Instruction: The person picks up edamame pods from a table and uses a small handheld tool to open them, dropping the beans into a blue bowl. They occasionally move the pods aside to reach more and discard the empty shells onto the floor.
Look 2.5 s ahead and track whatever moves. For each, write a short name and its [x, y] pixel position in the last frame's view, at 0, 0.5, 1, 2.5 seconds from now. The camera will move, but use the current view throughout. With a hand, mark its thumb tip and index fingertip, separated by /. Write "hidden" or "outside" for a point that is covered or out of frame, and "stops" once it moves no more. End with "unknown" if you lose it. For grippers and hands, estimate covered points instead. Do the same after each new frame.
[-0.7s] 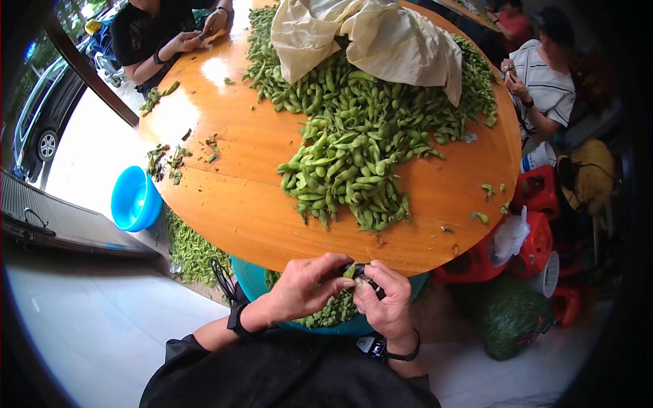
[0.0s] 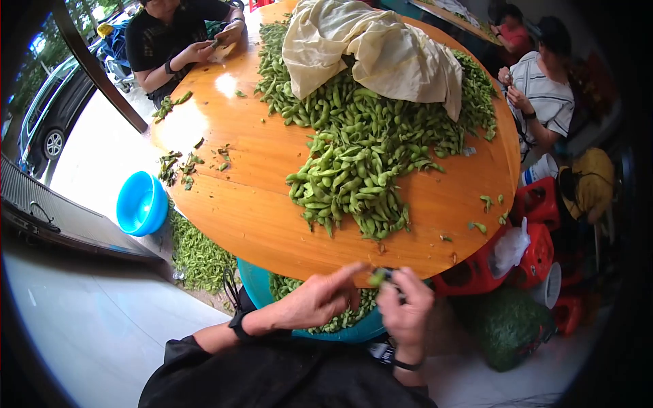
small black handheld shelling tool: [388, 276] [431, 289] [358, 252] [366, 260]
left hand: [341, 300]/[367, 281] [329, 227]/[340, 214] [341, 258]/[340, 254] [345, 266]/[351, 262]
right hand: [387, 286]/[387, 284] [432, 297]/[433, 293] [353, 266]/[348, 257] [352, 276]/[358, 257]

